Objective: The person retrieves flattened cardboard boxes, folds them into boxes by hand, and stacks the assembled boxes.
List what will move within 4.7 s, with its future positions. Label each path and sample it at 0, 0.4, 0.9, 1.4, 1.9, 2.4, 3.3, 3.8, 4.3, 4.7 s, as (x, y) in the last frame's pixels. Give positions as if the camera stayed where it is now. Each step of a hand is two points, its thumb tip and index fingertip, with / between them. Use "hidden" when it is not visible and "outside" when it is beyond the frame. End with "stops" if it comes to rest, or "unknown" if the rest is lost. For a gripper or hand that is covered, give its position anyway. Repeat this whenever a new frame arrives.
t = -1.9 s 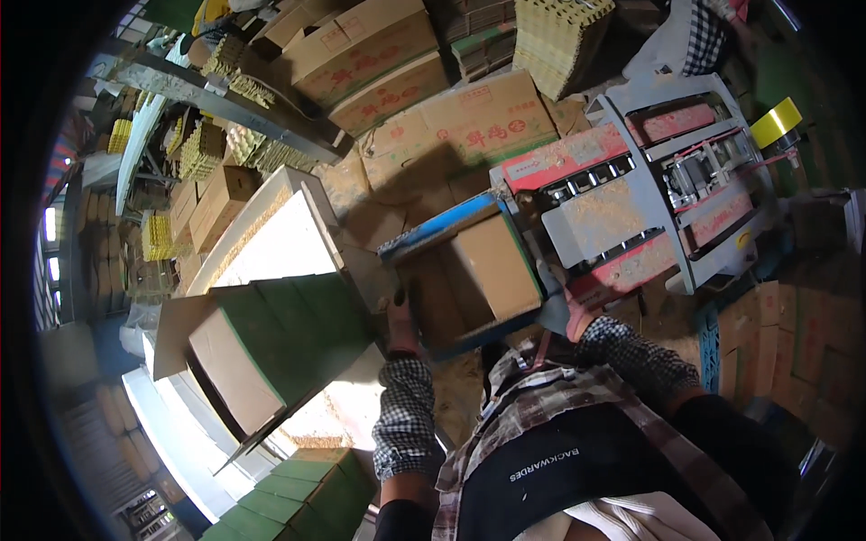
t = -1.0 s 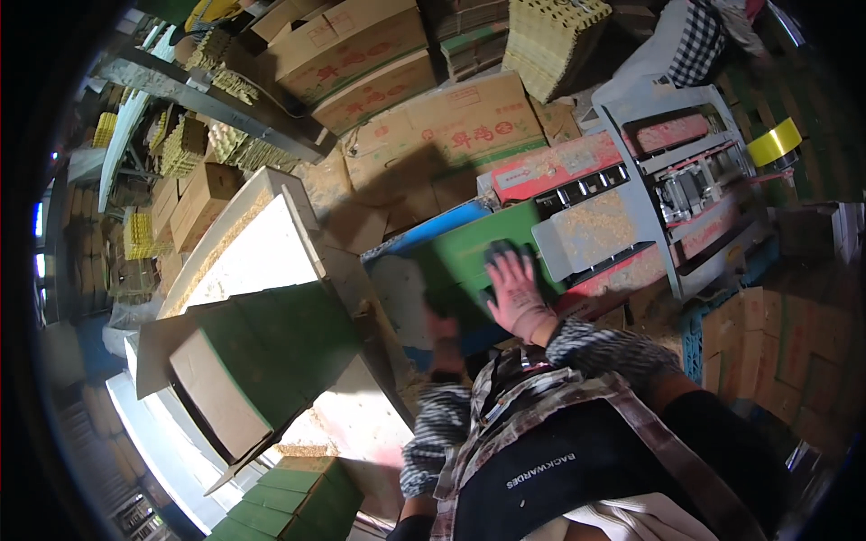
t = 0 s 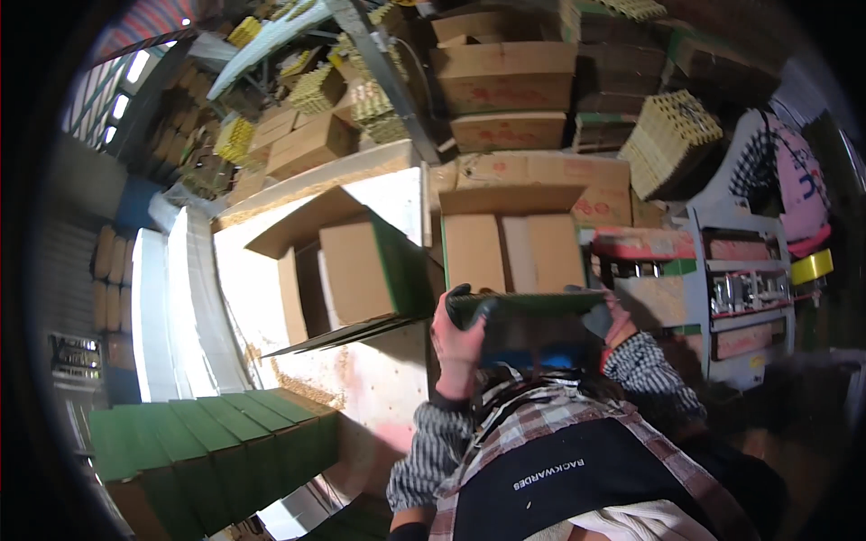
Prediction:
green cardboard box: (514, 260) (544, 286) (643, 292) (643, 292) hidden hidden hidden hidden hidden hidden
green cardboard box: (338, 275) (338, 275) (338, 275) (545, 254) (540, 292) (653, 301) hidden hidden hidden hidden
green cardboard box: hidden hidden hidden (400, 260) (400, 260) (390, 274) (535, 300) (556, 305) (637, 296) (658, 295)
green cardboard box: hidden hidden hidden hidden hidden hidden (389, 300) (389, 300) (369, 313) (518, 307)
left hand: (491, 316)/(459, 289) (509, 314)/(495, 299) (298, 366)/(313, 344) (486, 320)/(460, 294) (496, 312)/(483, 301) (386, 259)/(370, 248) (531, 356)/(527, 315) (523, 319)/(506, 304) (396, 310)/(378, 302) (522, 350)/(511, 313)
right hand: (585, 290)/(574, 281) (551, 310)/(557, 280) (425, 271)/(437, 248) (578, 302)/(569, 287) (532, 314)/(538, 285) (553, 313)/(568, 290) (560, 305)/(569, 278) (555, 318)/(567, 290) (572, 325)/(577, 303) (553, 321)/(557, 288)

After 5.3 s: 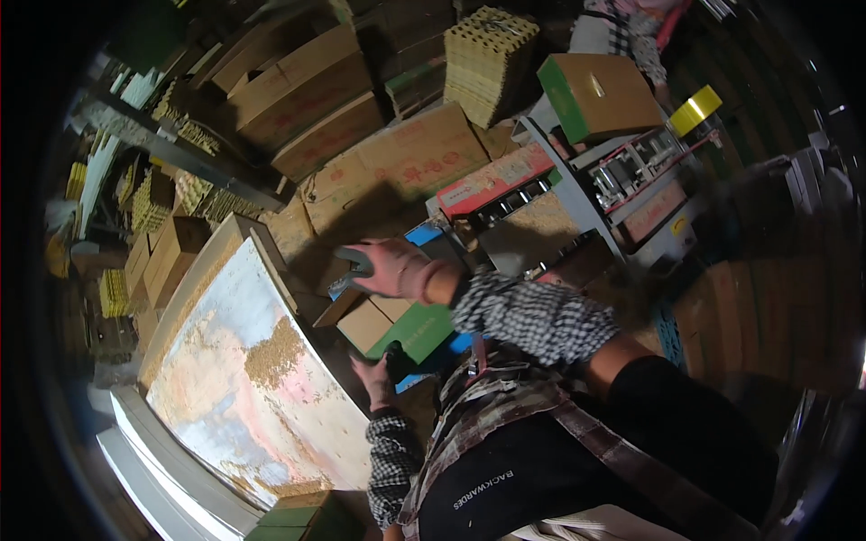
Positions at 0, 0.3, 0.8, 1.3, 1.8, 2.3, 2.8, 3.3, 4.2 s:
green cardboard box: (399, 322) (434, 297) (546, 224) (609, 216) hidden hidden hidden hidden hidden
green and brown cardboard box: (598, 97) (598, 97) (598, 97) (611, 103) (594, 98) (598, 102) (613, 100) (496, 137) (436, 329)
left hand: (386, 348)/(357, 341) (412, 326)/(395, 318) (511, 170)/(501, 152) (580, 107)/(589, 90) (500, 130)/(510, 123) (533, 77)/(528, 87) (562, 62)/(569, 76) (393, 166)/(391, 156) (422, 282)/(416, 269)
right hand: (353, 284)/(351, 248) (439, 325)/(430, 294) (501, 296)/(504, 271) (588, 228)/(587, 206) (536, 131)/(567, 92) (555, 127)/(578, 94) (572, 127)/(589, 94) (442, 233)/(462, 150) (430, 323)/(437, 283)

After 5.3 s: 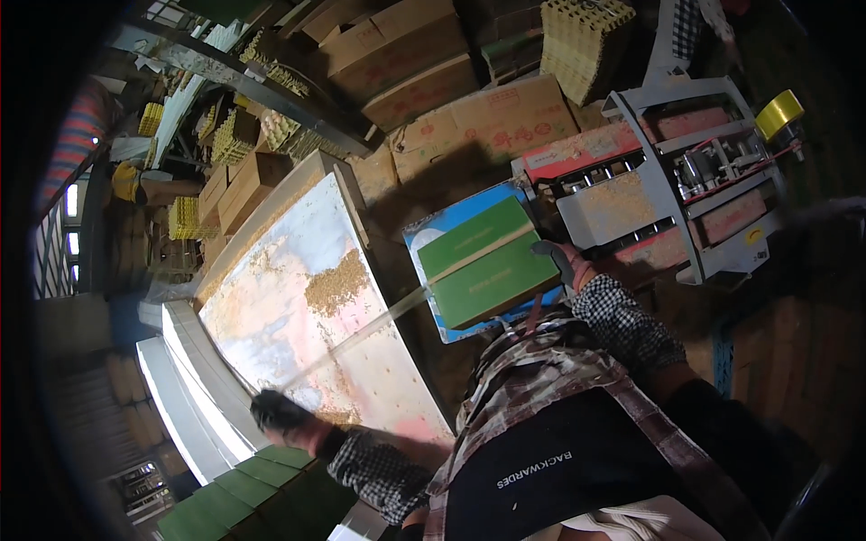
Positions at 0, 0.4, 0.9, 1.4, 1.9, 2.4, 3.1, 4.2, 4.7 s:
green and brown cardboard box: (487, 264) (470, 279) (470, 280) (511, 247) (547, 234) (598, 188) hidden hidden hidden
strip of clear tape: (372, 325) (417, 342) (434, 367) (408, 395) hidden hidden hidden hidden hidden
left hand: (268, 394)/(267, 395) (400, 347)/(379, 336) (423, 342)/(424, 337) (381, 366)/(388, 362) (494, 255)/(500, 256) (449, 213)/(446, 194) (463, 239)/(429, 195) (449, 387)/(439, 385) (370, 518)/(363, 513)
right hand: (538, 244)/(530, 249) (517, 252)/(525, 212) (493, 330)/(462, 288) (526, 304)/(510, 253) (534, 283)/(530, 245) (461, 229)/(447, 197) (480, 186)/(444, 197) (417, 177)/(403, 175) (327, 469)/(293, 431)

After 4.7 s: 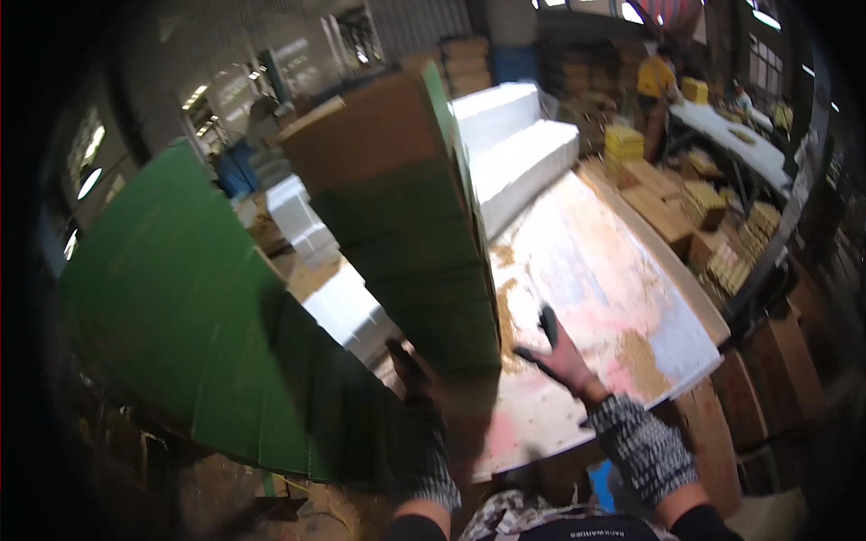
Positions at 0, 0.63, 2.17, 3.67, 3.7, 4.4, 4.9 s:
stack of green boxes: (403, 223) (544, 228) (764, 398) stops
green cardboard box: hidden hidden (602, 164) (671, 480) (654, 469) outside outside
green cardboard box: hidden hidden hidden (766, 329) (766, 329) (766, 329) (740, 312)
left hand: (394, 344)/(394, 332) (521, 361)/(534, 361) (626, 440)/(636, 420) (636, 442)/(641, 418) (624, 441)/(628, 419) (684, 250)/(685, 227) (705, 234)/(700, 235)
right hand: (517, 350)/(547, 307) (626, 306)/(622, 301) (696, 495)/(709, 495) (695, 493)/(701, 490) (692, 486)/(704, 488) (699, 427)/(706, 416) (705, 364)/(692, 348)

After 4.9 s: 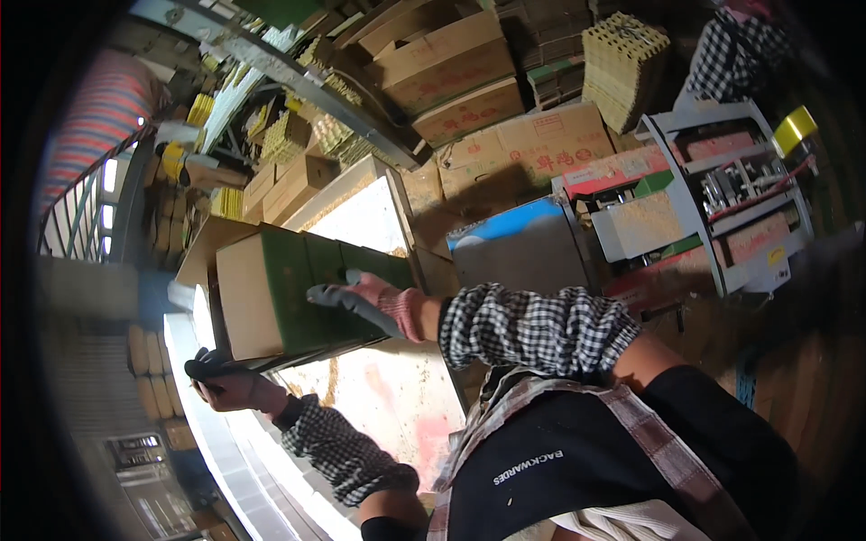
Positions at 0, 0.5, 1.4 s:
green cardboard box: (254, 295) (467, 221) (623, 220)
left hand: (192, 367)/(202, 349) (457, 290)/(424, 270) (350, 368)/(353, 355)
right hand: (331, 294)/(334, 286) (545, 245)/(532, 240) (453, 288)/(462, 259)

